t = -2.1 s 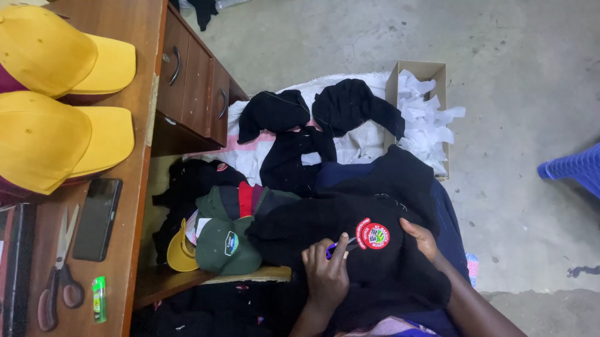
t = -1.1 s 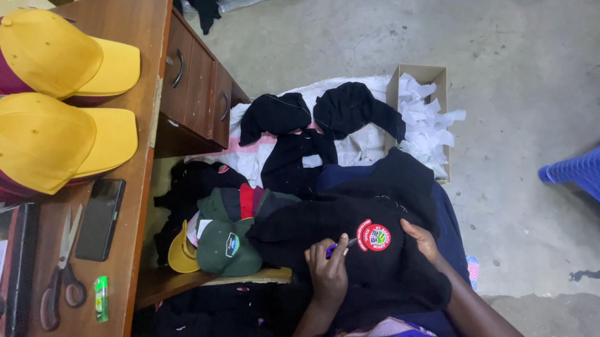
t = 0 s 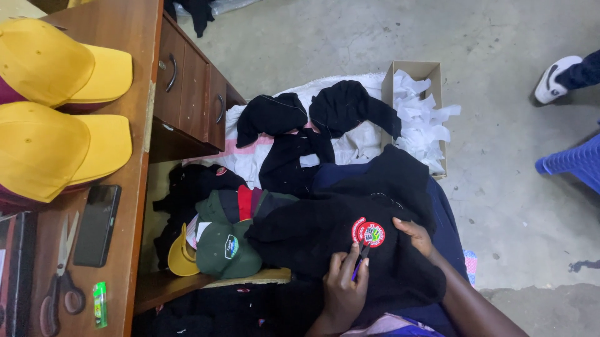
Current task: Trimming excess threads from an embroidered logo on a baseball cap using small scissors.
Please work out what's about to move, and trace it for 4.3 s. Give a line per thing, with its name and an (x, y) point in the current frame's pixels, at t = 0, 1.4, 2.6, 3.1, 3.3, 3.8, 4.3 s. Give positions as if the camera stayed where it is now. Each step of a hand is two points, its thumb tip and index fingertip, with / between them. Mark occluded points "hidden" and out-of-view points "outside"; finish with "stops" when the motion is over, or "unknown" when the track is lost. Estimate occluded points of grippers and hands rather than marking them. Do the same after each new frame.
purple thread snips: (360, 262) (358, 251) (349, 243) (348, 234) (348, 234) (349, 235) (353, 232)
black sweater with red logo: (351, 237) (349, 234) (351, 230) (350, 231) (350, 230) (347, 230) (353, 225)
left hand: (364, 262)/(357, 245) (360, 257)/(356, 243) (360, 255)/(363, 237) (358, 242)/(365, 235) (356, 241)/(364, 229) (359, 239)/(362, 230) (368, 245)/(371, 225)
right hand: (398, 230)/(390, 222) (394, 230)/(389, 218) (395, 224)/(385, 216) (392, 226)/(386, 213) (395, 226)/(387, 214) (390, 225)/(384, 212) (388, 224)/(378, 208)

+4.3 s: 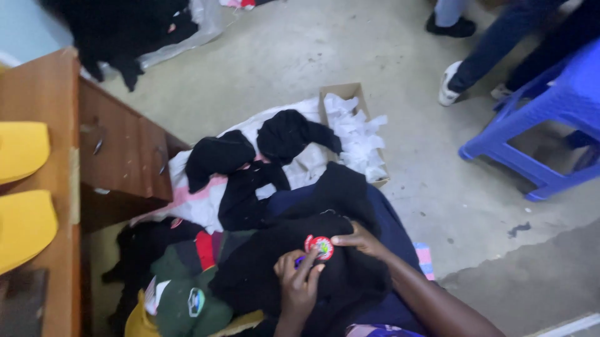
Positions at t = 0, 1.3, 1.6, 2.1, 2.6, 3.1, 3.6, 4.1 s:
right hand: (336, 242)/(326, 229) (334, 244)/(327, 233) (335, 245)/(333, 241) (334, 245)/(328, 236) stops

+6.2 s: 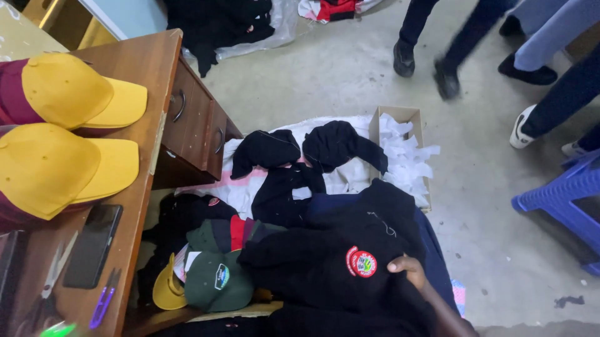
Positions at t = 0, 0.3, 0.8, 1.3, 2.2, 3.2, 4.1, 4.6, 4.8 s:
green lighter: hidden (341, 312) (340, 243) (351, 259) (355, 257) (352, 265) (364, 268) stops
right hand: (378, 272)/(372, 256) (392, 279)/(396, 276) (400, 280)/(398, 279) (401, 280)/(382, 257) (395, 284)/(399, 284) (398, 278)/(397, 278) (398, 278)/(397, 279) (398, 280)/(392, 273) (396, 279)/(393, 274)

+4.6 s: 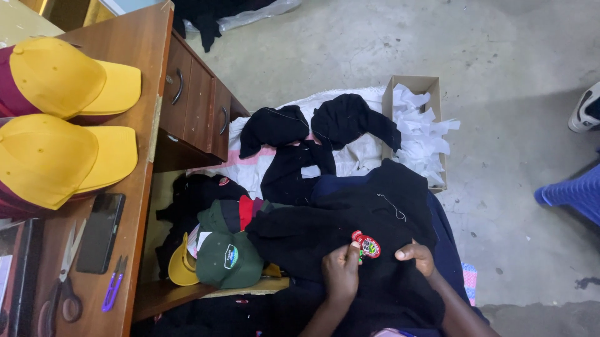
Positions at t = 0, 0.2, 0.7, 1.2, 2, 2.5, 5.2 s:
green lighter: (360, 255) (360, 254) (363, 252) (384, 291) (238, 219) (71, 293) hidden
black sweater with red logo: (350, 242) (349, 241) (350, 243) (355, 239) (357, 245) (331, 253) (394, 181)
black sweater with red logo: (294, 174) (294, 174) (294, 174) (294, 174) (294, 174) (294, 174) (309, 161)
left hand: (354, 245)/(359, 265) (354, 244)/(358, 264) (358, 244)/(361, 262) (380, 296)/(388, 301) (251, 222)/(240, 208) (104, 290)/(83, 280) (300, 151)/(303, 150)
right hand: (400, 258)/(393, 251) (398, 257)/(395, 252) (397, 264)/(395, 261) (393, 251)/(390, 252) (412, 252)/(413, 244) (399, 231)/(409, 217) (368, 232)/(363, 242)

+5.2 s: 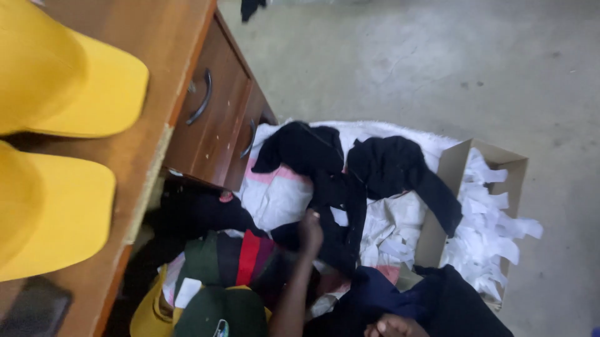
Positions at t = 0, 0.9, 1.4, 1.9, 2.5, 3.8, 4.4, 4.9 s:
black sweater with red logo: (436, 309) outside outside outside outside hidden hidden hidden
black sweater with red logo: (323, 229) (382, 232) (410, 268) (370, 278) (377, 257) (381, 319) (374, 334) outside
left hand: (315, 218)/(318, 216) (402, 318)/(409, 320) (371, 283)/(391, 243) (324, 289)/(337, 285) (284, 251)/(291, 243) outside outside outside
right hand: (381, 325)/(375, 336) (407, 235)/(379, 245) (405, 287)/(408, 267) (417, 265)/(406, 265) (435, 245)/(430, 244) (452, 259)/(443, 254) (420, 326)/(416, 330) outside/(399, 320)

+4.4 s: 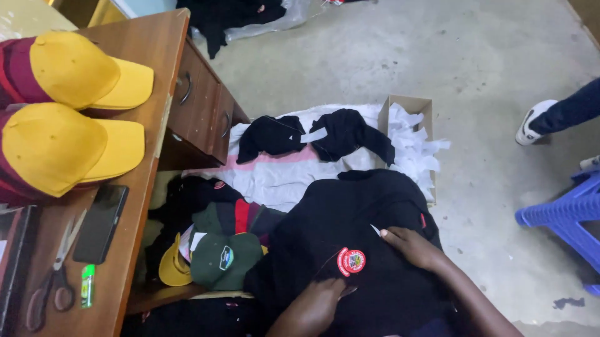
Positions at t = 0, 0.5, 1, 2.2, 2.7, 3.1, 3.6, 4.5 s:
purple thread snips: hidden hidden (345, 272) (373, 273) (370, 269) (371, 271) (375, 278) (377, 271)
black sweater with red logo: (347, 245) (348, 260) (357, 255) (355, 249) (357, 249) stops
left hand: (342, 297)/(341, 299) (365, 324)/(371, 322) (356, 267)/(354, 255) (370, 280)/(375, 263) (371, 275)/(368, 257) (372, 279)/(368, 260) (380, 281)/(371, 262) (377, 277)/(374, 261)
right hand: (386, 234)/(384, 240) (381, 245)/(369, 233) (400, 263)/(389, 262) (393, 264)/(386, 248) (393, 256)/(388, 260) (392, 254)/(390, 255) (392, 253)/(389, 257) (390, 255)/(387, 259)

